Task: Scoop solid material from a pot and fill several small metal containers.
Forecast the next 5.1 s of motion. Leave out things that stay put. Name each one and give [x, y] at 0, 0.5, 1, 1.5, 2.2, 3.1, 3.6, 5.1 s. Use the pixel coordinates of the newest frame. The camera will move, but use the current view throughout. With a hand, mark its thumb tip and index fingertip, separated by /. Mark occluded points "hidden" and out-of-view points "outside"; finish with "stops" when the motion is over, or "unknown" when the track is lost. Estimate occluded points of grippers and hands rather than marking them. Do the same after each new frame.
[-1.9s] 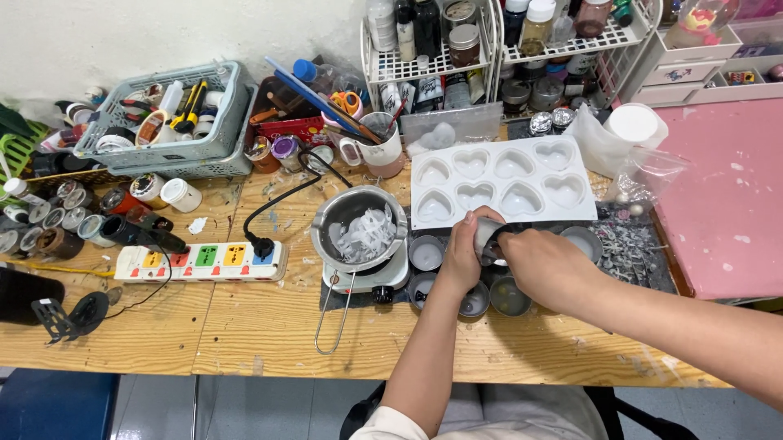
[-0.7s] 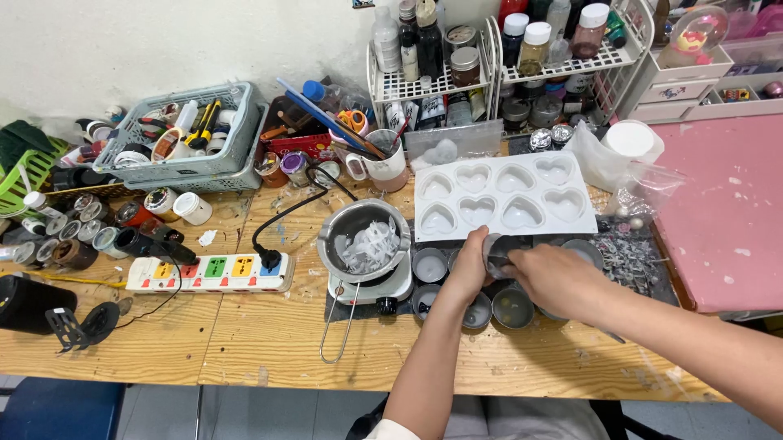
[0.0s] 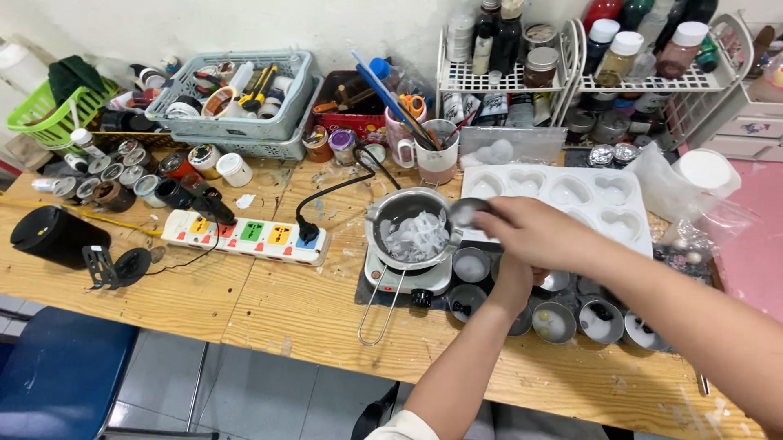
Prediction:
small metal cup: hidden hidden [552, 255] [561, 265] [551, 271] [562, 270] [530, 247] [553, 256]
metal spoon: [497, 219] [479, 201] [589, 260] [578, 268] [559, 270] [571, 279] [609, 296] [600, 242]
left hand: [529, 230]/[544, 247] [525, 227]/[532, 258] [524, 222]/[562, 240] [544, 239]/[568, 256] [537, 235]/[570, 260] [549, 241]/[566, 257] [502, 229]/[534, 238] [534, 290]/[523, 284]
right hand: [477, 220]/[487, 227] [470, 208]/[487, 203] [607, 273]/[608, 259] [612, 285]/[616, 281] [592, 294]/[586, 279] [588, 293]/[582, 289] [553, 264]/[560, 290] [574, 248]/[574, 246]

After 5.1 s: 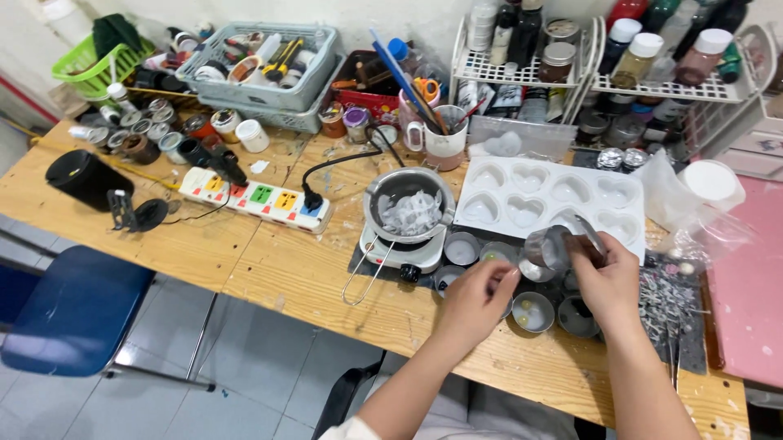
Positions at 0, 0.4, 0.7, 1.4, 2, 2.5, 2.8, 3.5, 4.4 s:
metal spoon: [595, 240] [581, 241] [577, 241] [578, 244] [589, 249] [596, 250] [596, 252] [547, 247] [547, 264]
left hand: [517, 274]/[510, 270] [424, 286]/[398, 277] [417, 276]/[403, 285] [424, 282]/[407, 285] [492, 300]/[485, 297] [536, 212]/[569, 225] [520, 213]/[553, 236] [508, 218]/[541, 230] [530, 225]/[546, 254]
right hand: [568, 243]/[570, 242] [561, 243]/[565, 242] [557, 244]/[564, 245] [557, 247]/[564, 250] [567, 251]/[570, 253] [584, 252]/[588, 243] [597, 267]/[604, 253] [575, 271]/[572, 264] [562, 284]/[552, 274]

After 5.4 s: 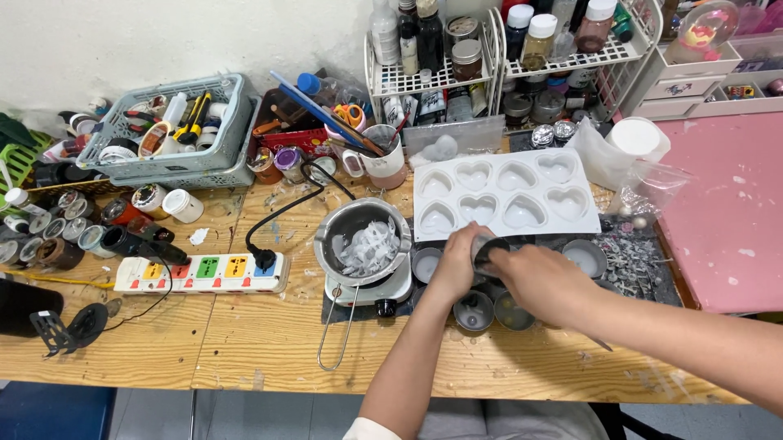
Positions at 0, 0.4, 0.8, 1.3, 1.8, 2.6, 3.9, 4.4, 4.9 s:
small metal cup: [487, 254] [467, 237] [472, 238] [479, 239] [487, 255] [492, 266] [494, 267] [502, 272] [506, 277]
metal spoon: [538, 290] [532, 274] [421, 221] [486, 221] [497, 252] [497, 264] [556, 306] [553, 314] [558, 315]
left hand: [469, 227]/[488, 241] [439, 227]/[475, 232] [476, 232]/[490, 243] [448, 224]/[492, 240] [456, 232]/[495, 238] [474, 233]/[503, 255] [475, 243]/[502, 249] [490, 244]/[504, 269] [500, 248]/[500, 279]
right hand: [500, 272]/[504, 269] [477, 242]/[482, 267] [372, 235]/[404, 213] [488, 233]/[487, 216] [533, 267]/[527, 257] [526, 284]/[517, 270] [514, 282]/[518, 285] [526, 290]/[519, 281] [530, 296]/[518, 288]

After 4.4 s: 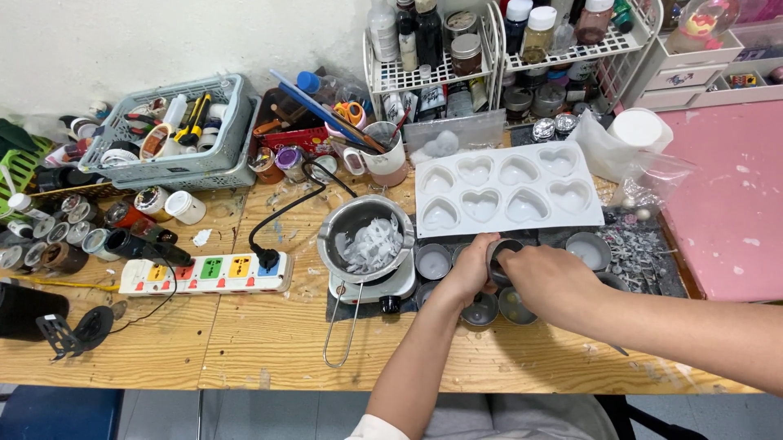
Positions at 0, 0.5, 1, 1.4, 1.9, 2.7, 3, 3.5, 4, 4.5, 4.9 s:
small metal cup: [502, 260] [506, 265] [502, 257] [502, 262] [491, 248] [483, 219] [466, 250] [470, 244] [472, 248] [477, 248] [470, 256]
metal spoon: [553, 299] [558, 301] [565, 300] [568, 299] [560, 296] [383, 223] [394, 206] [495, 242] [487, 247] [492, 250] [478, 254]
left hand: [490, 233]/[504, 258] [500, 237]/[500, 268] [483, 229]/[505, 248] [485, 235]/[504, 248] [470, 228]/[501, 235] [464, 227]/[469, 219] [442, 217]/[473, 222] [435, 225]/[475, 224] [436, 234]/[474, 226] [443, 244]/[477, 227] [442, 244]/[474, 234]
right hand: [525, 277]/[518, 268] [530, 283]/[518, 275] [512, 272]/[516, 273] [504, 272]/[517, 288] [496, 262]/[506, 282] [364, 242]/[385, 219] [395, 214]/[406, 205] [514, 257]/[511, 235] [525, 264]/[521, 254] [531, 268]/[530, 267] [510, 269]/[509, 262]

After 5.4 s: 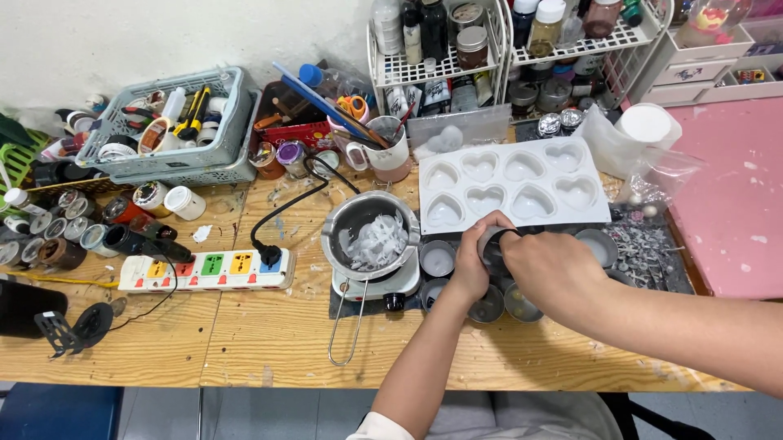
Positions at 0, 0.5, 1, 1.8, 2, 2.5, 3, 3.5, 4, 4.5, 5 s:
small metal cup: [494, 248] [500, 255] [492, 242] [487, 231] [467, 222] hidden hidden hidden [500, 208] [481, 237] [487, 236]
metal spoon: [503, 247] [526, 262] [549, 277] [554, 268] [528, 254] [382, 205] [396, 204] [417, 204] [419, 196] [449, 193] [503, 226]
left hand: [478, 222]/[508, 237] [496, 228]/[506, 251] [478, 216]/[503, 233] [460, 216]/[489, 218] [449, 219]/[476, 228] [471, 209]/[480, 218] [472, 210]/[485, 214] [480, 215]/[486, 205] [484, 216]/[490, 210] [449, 217]/[495, 217] [452, 215]/[495, 216]
right hand: [531, 270]/[529, 260] [524, 270]/[528, 262] [503, 253]/[512, 254] [493, 245]/[510, 271] [469, 225]/[485, 255] [368, 229]/[392, 201] [368, 232]/[402, 200] [359, 233]/[405, 203] [380, 229]/[392, 188] [462, 204]/[453, 191] [543, 241]/[533, 216]

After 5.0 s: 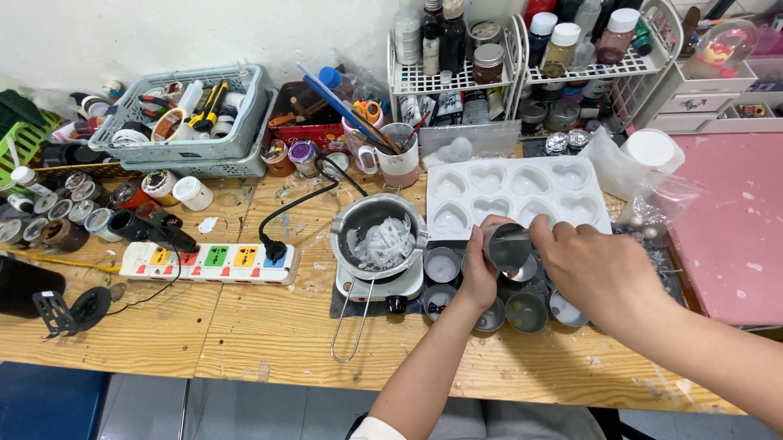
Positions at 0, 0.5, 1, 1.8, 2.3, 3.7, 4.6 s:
small metal cup: [507, 247] [502, 253] [502, 253] [504, 249] [511, 263] [521, 266] hidden
metal spoon: [526, 237] [518, 239] [527, 239] [519, 244] [519, 262] [584, 310] [412, 221]
left hand: [473, 224]/[514, 229] [477, 236]/[504, 237] [480, 234]/[505, 239] [478, 223]/[517, 236] [495, 229]/[527, 247] [507, 238]/[522, 253] [469, 234]/[486, 242]
right hand: [565, 254]/[556, 229] [548, 254]/[547, 247] [536, 251]/[539, 246] [559, 258]/[556, 243] [545, 277]/[549, 273] [523, 277]/[537, 292] [395, 241]/[417, 217]

